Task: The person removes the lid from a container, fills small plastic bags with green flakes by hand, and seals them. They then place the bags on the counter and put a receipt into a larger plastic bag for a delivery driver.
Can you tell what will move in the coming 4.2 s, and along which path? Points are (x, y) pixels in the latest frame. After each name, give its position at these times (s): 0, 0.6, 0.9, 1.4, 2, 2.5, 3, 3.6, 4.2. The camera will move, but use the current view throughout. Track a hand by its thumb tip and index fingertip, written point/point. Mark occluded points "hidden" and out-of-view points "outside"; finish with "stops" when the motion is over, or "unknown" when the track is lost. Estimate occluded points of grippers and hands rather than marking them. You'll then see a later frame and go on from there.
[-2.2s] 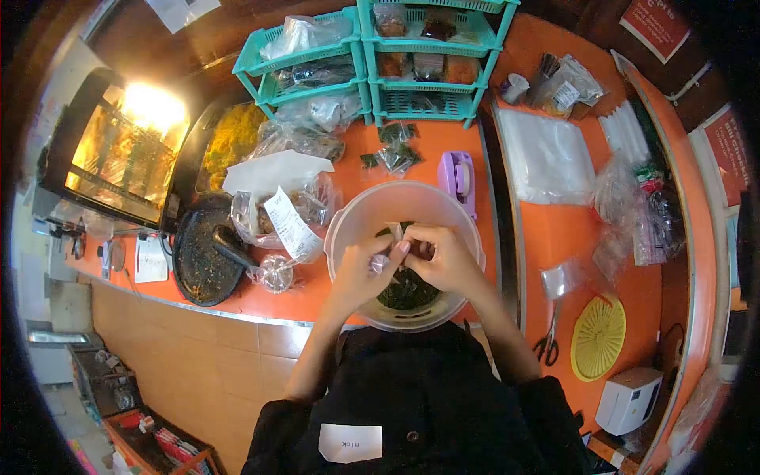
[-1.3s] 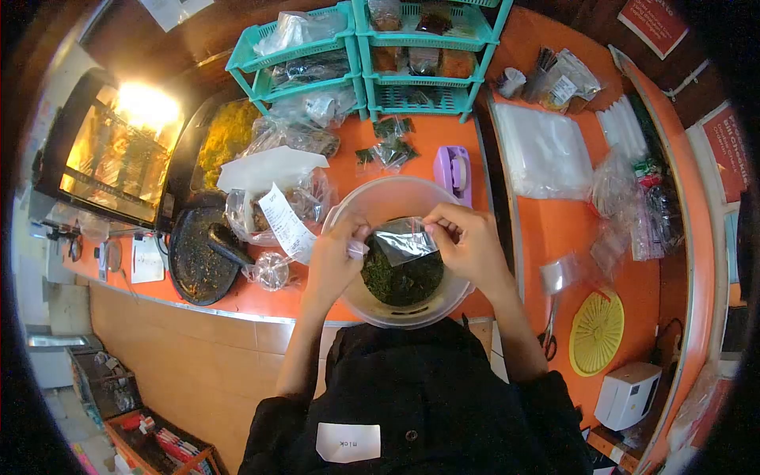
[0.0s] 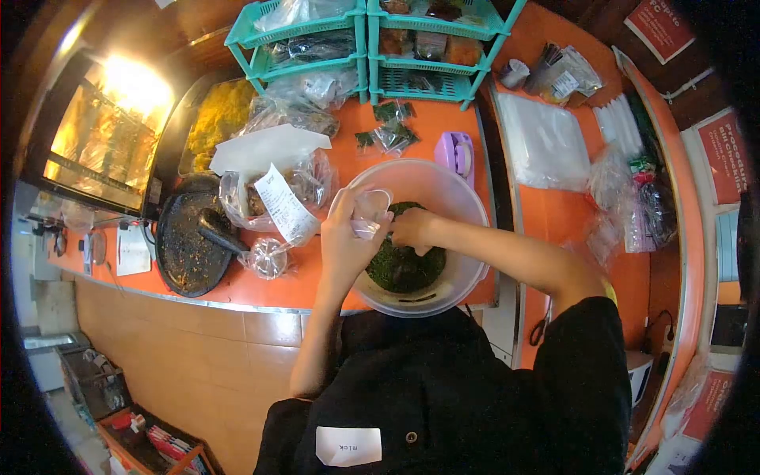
small clear zip bag (first): (372, 207) (372, 206) (373, 205) (374, 221) (392, 232) (383, 229) (401, 220) stops
metal spoon: (402, 222) (416, 237) (424, 245) (435, 215) (421, 183) (444, 219) hidden hidden hidden
left hand: (385, 214)/(370, 186) (386, 215)/(370, 187) (389, 214)/(371, 187) (389, 235)/(371, 207) (388, 228)/(380, 209) (373, 216)/(371, 201) (378, 218)/(378, 192) (388, 208)/(383, 206) (386, 207)/(382, 204)
right hand: (421, 245)/(411, 244) (394, 254)/(393, 255) (430, 237)/(427, 243) (456, 194)/(450, 197) (455, 200)/(457, 195) (401, 233)/(401, 234) (420, 215)/(420, 213) (418, 211)/(424, 203) (413, 209)/(419, 199)

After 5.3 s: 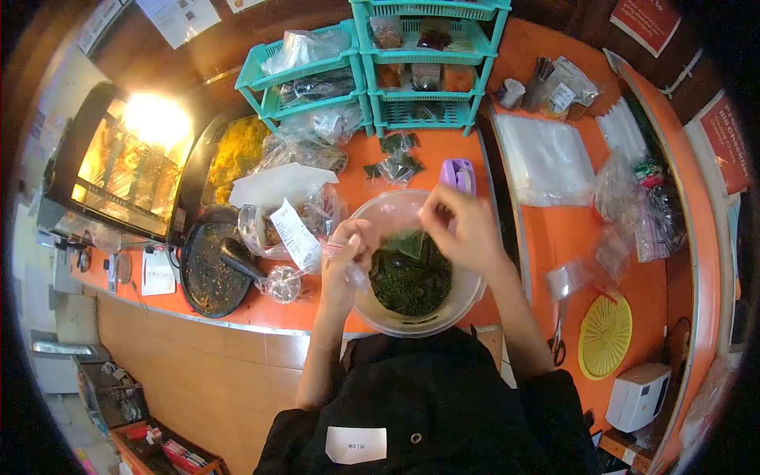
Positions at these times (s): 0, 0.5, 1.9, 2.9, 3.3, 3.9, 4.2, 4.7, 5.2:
small clear zip bag (first): (407, 242) (429, 157) stops
small clear zip bag (second): hidden (366, 262) (401, 250) (408, 247) (390, 240) (366, 234) (366, 232) (365, 235) (386, 244)
bunch of empty clear zip bags: (351, 268) (356, 289) (380, 276) (389, 273) (374, 261) (350, 254) (348, 254) (350, 253) (379, 256)
metal spoon: hidden hidden hidden hidden hidden hidden hidden (401, 264) (421, 217)
left hand: (357, 241)/(368, 229) (350, 276)/(380, 232) (408, 264)/(399, 269) (408, 262)/(398, 216) (401, 253)/(386, 226) (379, 241)/(363, 219) (377, 240)/(366, 222) (378, 245)/(361, 225) (403, 254)/(385, 230)
right hand: (424, 211)/(434, 214) (371, 262)/(374, 246) (407, 272)/(416, 268) (433, 241)/(435, 240) (422, 222)/(425, 221) (438, 264)/(435, 259) (375, 269)/(370, 267) (408, 257)/(404, 261) (451, 216)/(448, 208)

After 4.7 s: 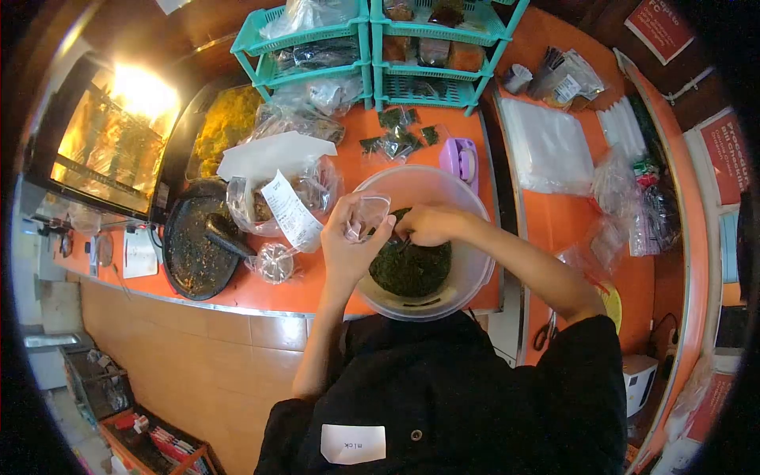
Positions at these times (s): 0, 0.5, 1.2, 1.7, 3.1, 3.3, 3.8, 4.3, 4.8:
small clear zip bag (second): (373, 211) (396, 222) (400, 213) (409, 220) (410, 226) (412, 228) (411, 233) (415, 236) (423, 223)
bunch of empty clear zip bags: (355, 230) (387, 234) (375, 224) (351, 235) (355, 239) (359, 239) (364, 245) (363, 245) (371, 242)
metal spoon: (404, 243) (440, 194) hidden hidden hidden hidden hidden hidden hidden
left hand: (386, 222)/(368, 200) (413, 233)/(395, 206) (410, 216)/(400, 201) (386, 213)/(383, 212) (392, 215)/(388, 213) (394, 215)/(391, 213) (400, 224)/(400, 222) (391, 224)/(392, 223) (388, 221)/(385, 200)
right hand: (412, 237)/(407, 240) (472, 196)/(469, 187) (412, 223)/(415, 201) (434, 206)/(437, 205) (430, 224)/(438, 218) (435, 228)/(441, 223) (427, 233)/(433, 226) (422, 233)/(429, 232) (437, 203)/(453, 204)

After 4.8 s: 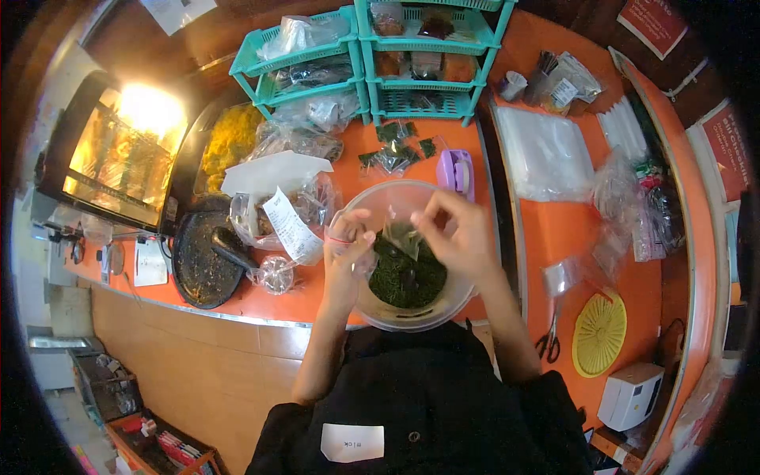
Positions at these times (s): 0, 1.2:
bunch of empty clear zip bags: (356, 256) (373, 269)
left hand: (371, 236)/(369, 216) (387, 252)/(386, 240)
right hand: (417, 218)/(434, 218) (406, 249)/(406, 247)

